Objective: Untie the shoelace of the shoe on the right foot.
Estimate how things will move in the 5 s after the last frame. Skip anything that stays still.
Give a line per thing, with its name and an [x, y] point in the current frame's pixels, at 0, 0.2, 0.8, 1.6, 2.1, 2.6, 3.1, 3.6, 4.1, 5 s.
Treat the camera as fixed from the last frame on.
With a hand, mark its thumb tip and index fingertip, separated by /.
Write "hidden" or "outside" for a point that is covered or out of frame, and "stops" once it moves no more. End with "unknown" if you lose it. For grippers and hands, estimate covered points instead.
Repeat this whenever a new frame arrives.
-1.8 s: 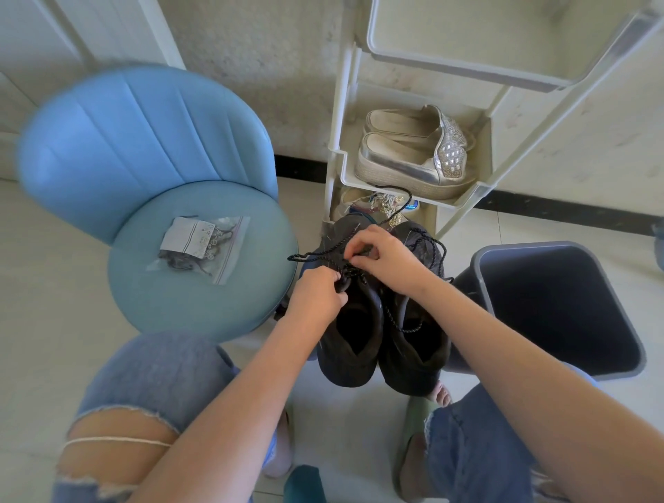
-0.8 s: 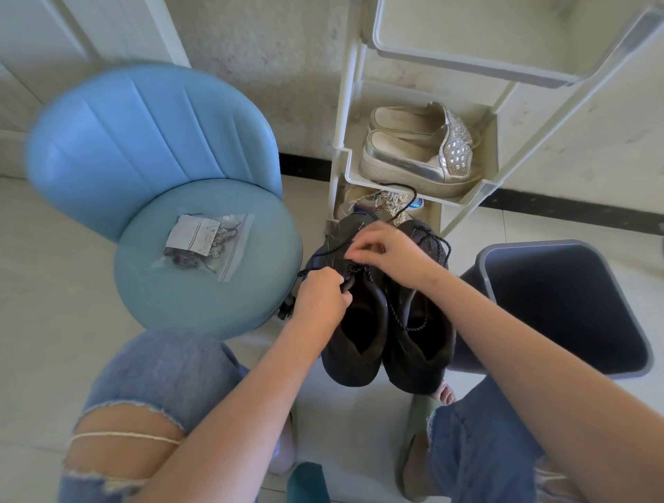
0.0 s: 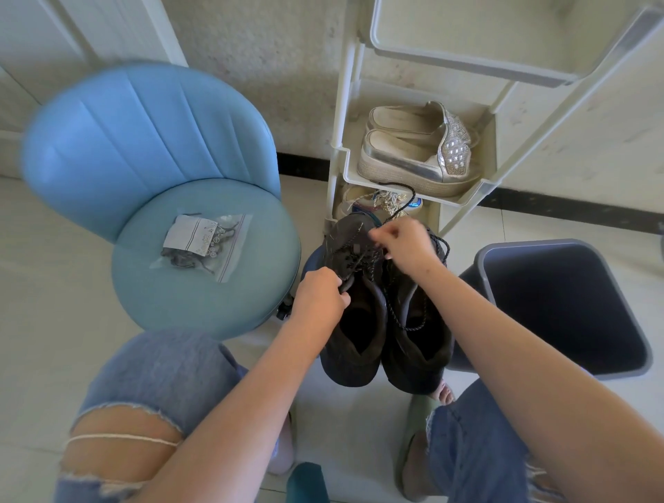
black speckled shoelace: [367, 251] [361, 257] [375, 246] [350, 275] [346, 279] [371, 248] [366, 260] [366, 262] stops
left hand: [343, 287]/[335, 291] [345, 290]/[334, 301] [344, 290]/[336, 286] [346, 289]/[336, 294] [340, 288]/[341, 297] [338, 288]/[335, 296] [353, 281]/[360, 258] [345, 270]/[356, 263] [357, 271]/[367, 271] [358, 260]/[359, 261]
right hand: [369, 231]/[373, 244] [349, 243]/[345, 240] [387, 211]/[384, 215] [347, 270]/[345, 272] [345, 263]/[326, 268] [393, 206]/[385, 212] [356, 273]/[381, 286] [378, 272]/[378, 267] [361, 290]/[383, 290] [370, 288]/[379, 298]

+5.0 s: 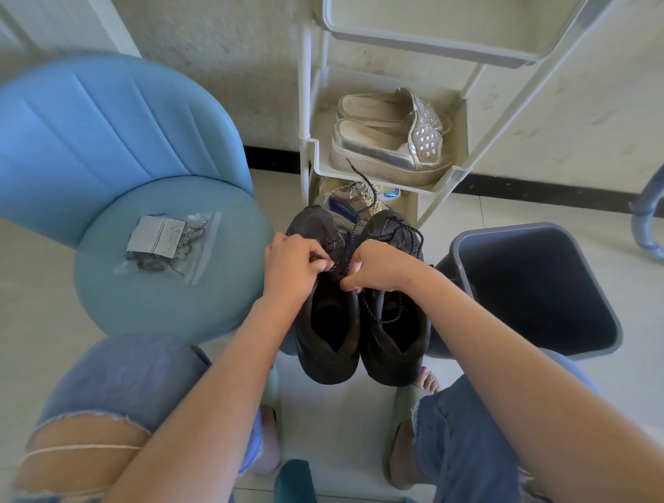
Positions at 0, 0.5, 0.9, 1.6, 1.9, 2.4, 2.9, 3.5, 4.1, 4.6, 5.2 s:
black speckled shoelace: [336, 259] [338, 253] [337, 253] [343, 263] [340, 251] [327, 251] [320, 250] [299, 249] [311, 249] [326, 259] [326, 264]
left hand: [330, 254]/[332, 255] [330, 252]/[328, 247] [321, 243]/[324, 250] [345, 262]/[339, 256] [332, 249]/[330, 250] [313, 231]/[309, 226] [297, 232]/[293, 239] [248, 224]/[267, 230] [287, 224]/[288, 235] [321, 267]/[305, 247] [330, 278]/[314, 263]
right hand: [343, 282]/[353, 291] [346, 282]/[355, 290] [347, 282]/[355, 288] [343, 282]/[357, 288] [343, 280]/[355, 286] [344, 281]/[361, 285] [347, 282]/[363, 288] [344, 283]/[361, 289] [345, 282]/[364, 288] [334, 252]/[314, 254] [323, 258]/[323, 258]

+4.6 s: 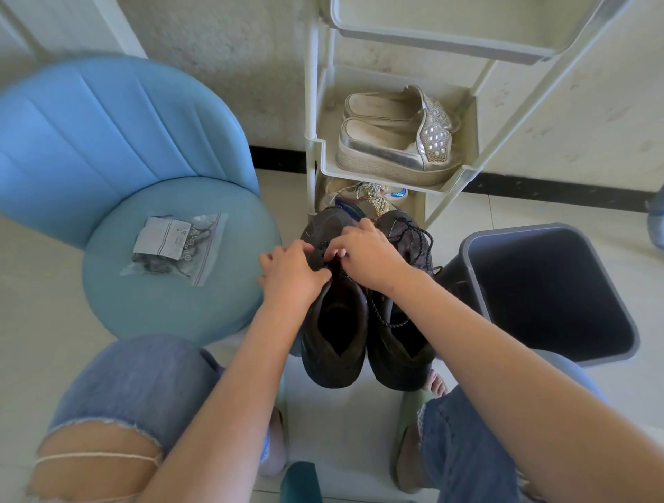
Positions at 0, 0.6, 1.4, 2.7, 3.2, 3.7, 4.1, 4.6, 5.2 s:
black speckled shoelace: [333, 261] [333, 266] [341, 253] [342, 250] [332, 263] [339, 251] [342, 253] [357, 237] [349, 245]
left hand: [328, 269]/[311, 248] [337, 281]/[321, 265] [332, 280]/[319, 266] [336, 282]/[317, 257] [333, 281]/[317, 261] [331, 278]/[318, 261] stops
right hand: [341, 254]/[321, 256] [329, 259]/[330, 260] [333, 237]/[333, 240] [333, 227]/[316, 214] [330, 256]/[326, 255] [338, 228]/[313, 219] [339, 232]/[335, 236] [402, 184]/[396, 183] [376, 186]/[369, 186]

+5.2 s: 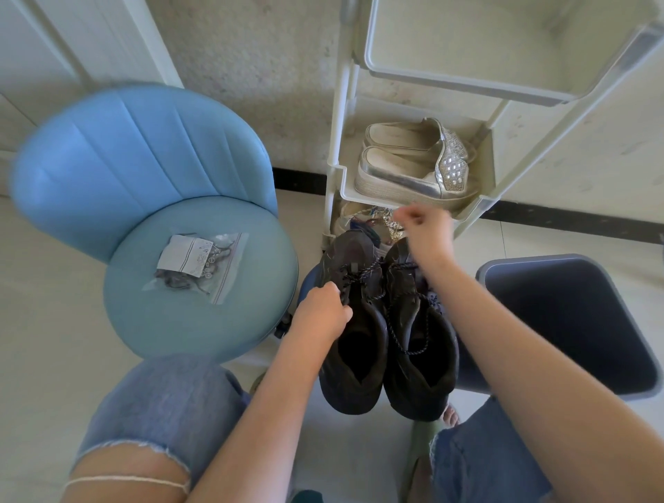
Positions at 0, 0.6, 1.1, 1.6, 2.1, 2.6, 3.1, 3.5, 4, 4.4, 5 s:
black speckled shoelace: [368, 270] [361, 282] [357, 277] [357, 275] [363, 279] [365, 273] [365, 267] [369, 273] [346, 269] [366, 281] [365, 273]
left hand: [347, 300]/[337, 288] [353, 275]/[356, 271] [347, 268]/[352, 269] [330, 256]/[339, 262] [358, 271]/[364, 275] [357, 259]/[363, 263] [359, 264]/[362, 258] [365, 270]/[363, 266] [299, 228]/[311, 230] [362, 282]/[361, 283] [362, 250]/[358, 257]
right hand: [396, 213]/[389, 213] [361, 287]/[375, 288] [365, 290]/[378, 289] [361, 289]/[376, 285] [361, 291]/[379, 268] [360, 286]/[385, 253] [359, 284]/[381, 249] [364, 290]/[377, 257] [359, 295]/[374, 286] [361, 290]/[376, 275] [364, 289]/[377, 276]

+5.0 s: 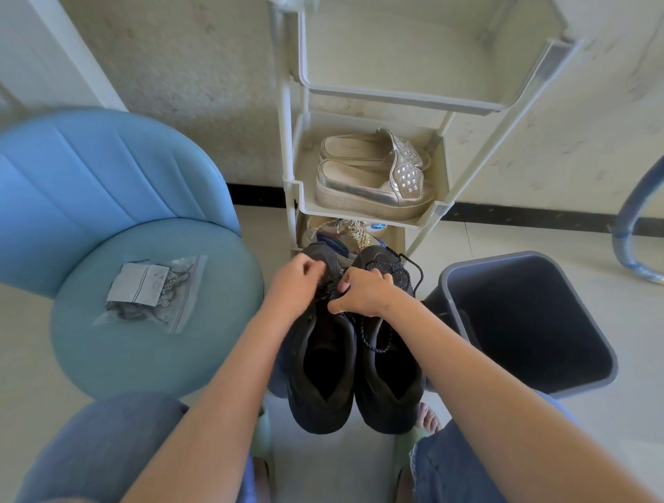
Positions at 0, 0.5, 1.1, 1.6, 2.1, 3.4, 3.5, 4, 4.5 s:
black speckled shoelace: [328, 287] [322, 288] [325, 286] [317, 291] [313, 300] [323, 282] [335, 274] [311, 301] [309, 299]
left hand: [323, 264]/[319, 272] [305, 261]/[311, 275] [301, 289]/[293, 270] [317, 317]/[298, 312] [308, 317]/[298, 313] [294, 316]/[287, 321] stops
right hand: [327, 304]/[341, 289] [328, 305]/[348, 302] [328, 275]/[336, 251] [318, 295]/[323, 293] [314, 305]/[311, 291] [341, 254]/[344, 250] [363, 245]/[369, 242] [309, 305]/[308, 289] [307, 294]/[312, 302]

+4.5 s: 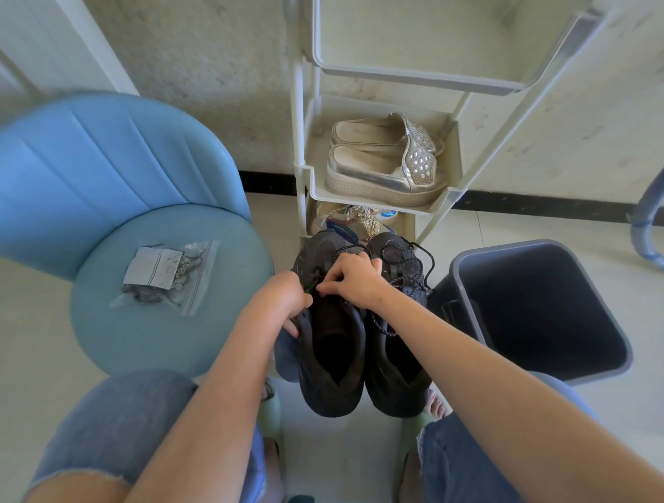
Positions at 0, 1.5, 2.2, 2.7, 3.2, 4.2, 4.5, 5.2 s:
black speckled shoelace: [320, 284] [339, 271] [346, 276] [315, 266] [342, 282] [314, 260] [331, 271] [326, 269]
left hand: [304, 303]/[300, 308] [328, 279]/[336, 267] [340, 269]/[335, 272] [278, 258]/[291, 256] [341, 285]/[342, 279] [275, 242]/[293, 244] [323, 251]/[317, 255] [304, 256]/[301, 242]
right hand: [317, 279]/[322, 287] [341, 257]/[360, 262] [354, 292]/[354, 295] [357, 295]/[352, 294] [354, 297]/[355, 300] [353, 296]/[358, 295] [350, 297]/[355, 296] [339, 257]/[337, 258]

